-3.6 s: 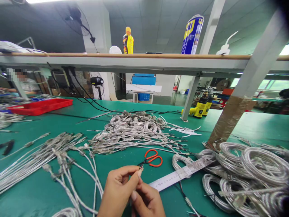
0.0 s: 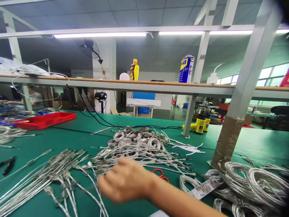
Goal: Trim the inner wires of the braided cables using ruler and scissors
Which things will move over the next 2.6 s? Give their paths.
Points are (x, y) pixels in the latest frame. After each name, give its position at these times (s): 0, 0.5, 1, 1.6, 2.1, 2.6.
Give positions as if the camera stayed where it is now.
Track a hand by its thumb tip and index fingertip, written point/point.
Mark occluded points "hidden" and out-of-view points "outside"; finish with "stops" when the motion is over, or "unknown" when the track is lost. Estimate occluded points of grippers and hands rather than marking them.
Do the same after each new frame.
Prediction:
silver braided cable: hidden (140, 185) (140, 190) (158, 201) (152, 202) (149, 206)

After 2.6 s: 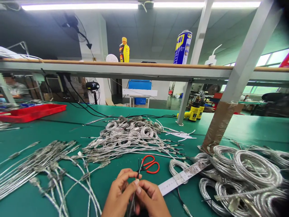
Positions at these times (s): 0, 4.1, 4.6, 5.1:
silver braided cable: (135, 190) (132, 196) stops

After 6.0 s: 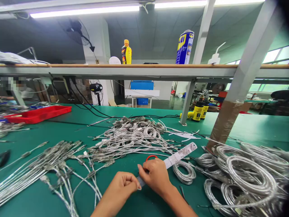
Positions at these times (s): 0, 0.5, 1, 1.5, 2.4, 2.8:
left hand: (138, 184)/(140, 190) (138, 180)/(139, 189) (138, 181)/(140, 191) (139, 183)/(139, 191) (141, 180)/(137, 185) (140, 184)/(138, 189)
right hand: (141, 164)/(147, 174) (150, 157)/(157, 169) (149, 157)/(157, 169) (148, 159)/(155, 171) stops

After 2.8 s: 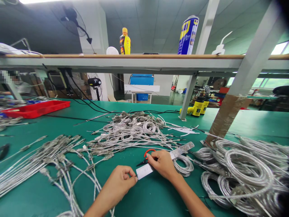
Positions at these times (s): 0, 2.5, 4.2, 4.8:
steel ruler: (170, 156) (173, 162) stops
silver braided cable: (135, 178) (123, 146) hidden hidden
silver braided cable: hidden hidden (112, 189) (100, 194)
left hand: (139, 177)/(136, 182) (127, 148)/(127, 149) (116, 165)/(123, 159) (136, 160)/(136, 163)
right hand: (148, 153)/(154, 165) (147, 157)/(150, 163) (128, 167)/(124, 173) (132, 168)/(135, 177)

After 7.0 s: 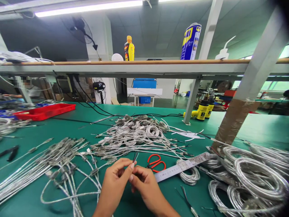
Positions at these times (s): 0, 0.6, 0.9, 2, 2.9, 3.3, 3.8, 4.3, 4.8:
left hand: (135, 164)/(138, 166) (132, 164)/(134, 164) (131, 164)/(133, 163) (135, 163)/(136, 160) (138, 169)/(140, 172) (140, 168)/(143, 173) (138, 165)/(139, 172) (138, 167)/(141, 173) (138, 170)/(142, 178)
right hand: (130, 175)/(125, 180) (125, 184)/(122, 188) (123, 186)/(120, 186) (126, 184)/(123, 191) (137, 165)/(134, 163) (138, 163)/(136, 167) (149, 166)/(150, 173) (158, 164)/(149, 163) (158, 164)/(150, 160)

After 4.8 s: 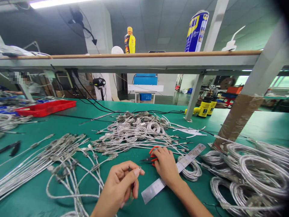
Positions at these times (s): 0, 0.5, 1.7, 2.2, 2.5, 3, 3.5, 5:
red-handled scissors: (153, 157) hidden (150, 155) (150, 159) (150, 161) (149, 159) (146, 177) (148, 168)
silver braided cable: (76, 196) (78, 194) (70, 194) stops
left hand: (140, 167)/(144, 175) (139, 169)/(143, 180) (140, 172)/(144, 181) (140, 167)/(143, 176) (139, 165)/(142, 175) (135, 159)/(138, 167) stops
right hand: (160, 160)/(152, 156) (142, 165)/(141, 170) (140, 168)/(140, 172) (141, 158)/(142, 162) (157, 163)/(146, 159) (149, 160)/(147, 161) (133, 179)/(144, 177) (140, 165)/(151, 172)

